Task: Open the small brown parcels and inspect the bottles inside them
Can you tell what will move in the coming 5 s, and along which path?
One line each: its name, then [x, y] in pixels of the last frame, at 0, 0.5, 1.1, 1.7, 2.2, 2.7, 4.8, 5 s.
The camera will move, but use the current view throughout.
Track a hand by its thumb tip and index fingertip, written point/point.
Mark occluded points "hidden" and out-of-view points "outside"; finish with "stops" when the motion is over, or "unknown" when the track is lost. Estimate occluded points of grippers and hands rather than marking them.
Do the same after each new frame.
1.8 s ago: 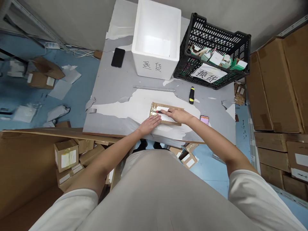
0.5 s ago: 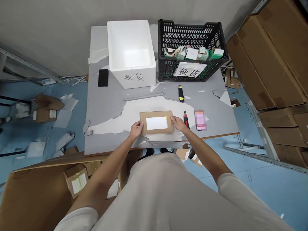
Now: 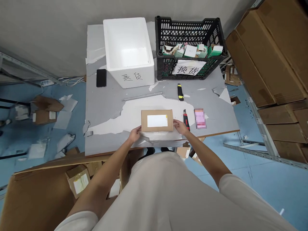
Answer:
red and black utility knife: [186, 120] [186, 120] [186, 120] [186, 120] [186, 120] [186, 120] [150, 119] [150, 119]
left hand: [142, 132]/[144, 125] [144, 131]/[144, 126] [143, 127]/[142, 123] [145, 132]/[145, 128] [141, 125]/[142, 127] [143, 134]/[143, 128] [150, 134]/[153, 126] [149, 134]/[153, 125]

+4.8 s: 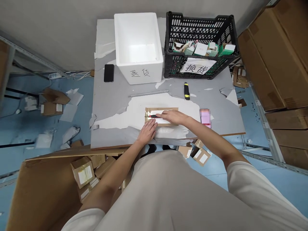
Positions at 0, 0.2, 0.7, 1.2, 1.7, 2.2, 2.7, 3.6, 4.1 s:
red and black utility knife: [157, 116] [157, 116] [161, 115] [186, 116] [192, 118] [191, 113] [186, 121] [186, 123] [188, 126]
left hand: [155, 131]/[158, 123] [154, 131]/[158, 123] [154, 131]/[158, 124] [152, 129]/[158, 123] [152, 129]/[158, 122] [154, 129]/[158, 123] [161, 128]/[163, 109] stops
right hand: [164, 118]/[156, 116] [167, 117]/[155, 116] [170, 117]/[158, 117] [198, 118]/[183, 117] [209, 121]/[192, 118] [191, 121]/[193, 114] [188, 125]/[189, 119] [188, 128]/[188, 122] [191, 132]/[188, 125]

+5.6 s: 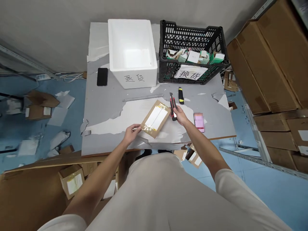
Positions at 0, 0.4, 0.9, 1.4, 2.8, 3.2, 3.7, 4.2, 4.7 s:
red and black utility knife: [173, 107] [168, 101] [174, 118] [170, 131] [172, 118] [172, 118] [173, 123] [181, 126] [178, 119]
left hand: [142, 127]/[142, 126] [148, 133]/[147, 132] [145, 114]/[144, 109] [149, 106]/[150, 103] [150, 128]/[146, 108] [150, 127]/[146, 108] [150, 127]/[146, 108] [150, 128]/[146, 108] [150, 125]/[151, 118]
right hand: [173, 108]/[173, 108] [166, 101]/[166, 102] [175, 120]/[174, 119] [172, 130]/[172, 129] [174, 121]/[175, 115] [174, 123]/[175, 115] [175, 129]/[174, 121] [182, 130]/[184, 123] [179, 126]/[182, 120]

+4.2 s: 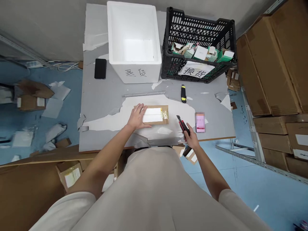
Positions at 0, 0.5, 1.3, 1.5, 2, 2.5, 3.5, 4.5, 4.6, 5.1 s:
red and black utility knife: [183, 127] [180, 120] [168, 126] stops
left hand: [151, 127]/[147, 106] [151, 124]/[152, 117] [150, 135]/[151, 122] [150, 135]/[152, 121] [151, 134]/[152, 121] [151, 135]/[152, 121] [137, 127]/[138, 111] [147, 121]/[145, 122] [146, 122]/[143, 120] [144, 128]/[131, 110]
right hand: [184, 130]/[185, 123] [180, 126]/[183, 119] [154, 111]/[149, 107] [152, 110]/[149, 107] [150, 110]/[145, 105] [136, 105]/[139, 104] [148, 123]/[147, 119] [160, 116]/[159, 118] [162, 115]/[162, 117] [164, 121]/[168, 109]

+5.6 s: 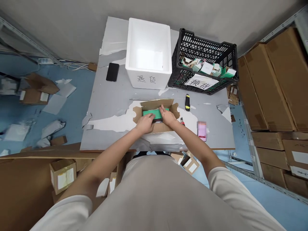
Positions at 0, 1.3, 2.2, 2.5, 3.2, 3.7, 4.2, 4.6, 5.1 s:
small brown cardboard parcel: [157, 116] [157, 118] [157, 118] [157, 118] [157, 119] [159, 119] [159, 115] [152, 104] [156, 102]
green and white product box: [155, 115] [156, 121] [156, 121] [156, 121] [154, 120] [159, 116] [154, 112] [181, 106] [163, 131]
crumpled white wrapping: hidden hidden [153, 122] [113, 136] [117, 131] stops
left hand: [153, 124]/[154, 115] [160, 117]/[158, 114] [151, 123]/[152, 118] [118, 131]/[113, 129] [150, 141]/[151, 130] [151, 131]/[154, 129] [150, 126]/[152, 128] [145, 114]/[148, 114] [147, 127]/[150, 117]
right hand: [164, 116]/[160, 109] [158, 115]/[159, 116] [157, 118]/[157, 115] [120, 131]/[117, 127] [162, 124]/[157, 117] [152, 123]/[146, 118] [156, 119]/[152, 111] [182, 119]/[185, 106] [166, 139]/[165, 131]

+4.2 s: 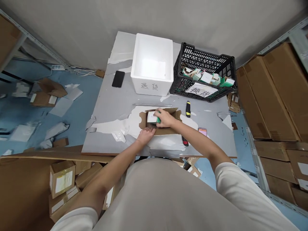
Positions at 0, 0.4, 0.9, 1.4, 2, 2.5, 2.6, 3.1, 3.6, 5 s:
small brown cardboard parcel: [160, 121] [154, 110] [157, 112] stops
green and white product box: [156, 118] [181, 113] [164, 137] [161, 137] [158, 138] [161, 142] [161, 141] [161, 141] [162, 143] [166, 148]
pink bottle with silver lid: hidden hidden hidden hidden hidden hidden hidden [159, 137] [161, 138] [171, 132]
left hand: [151, 132]/[153, 133] [147, 119]/[149, 120] [148, 132]/[151, 122] [160, 144]/[158, 131] [159, 144]/[158, 131] [161, 147]/[160, 135] [161, 147]/[160, 135] [160, 146]/[160, 134] [160, 146]/[160, 134] [164, 149]/[165, 136]
right hand: [157, 124]/[154, 117] [182, 125]/[185, 113] [166, 144]/[165, 136] [162, 146]/[162, 137] [160, 143]/[161, 134] [163, 146]/[163, 135] [162, 147]/[163, 134] [165, 154]/[163, 149] [163, 143]/[165, 142] [184, 131]/[183, 121]

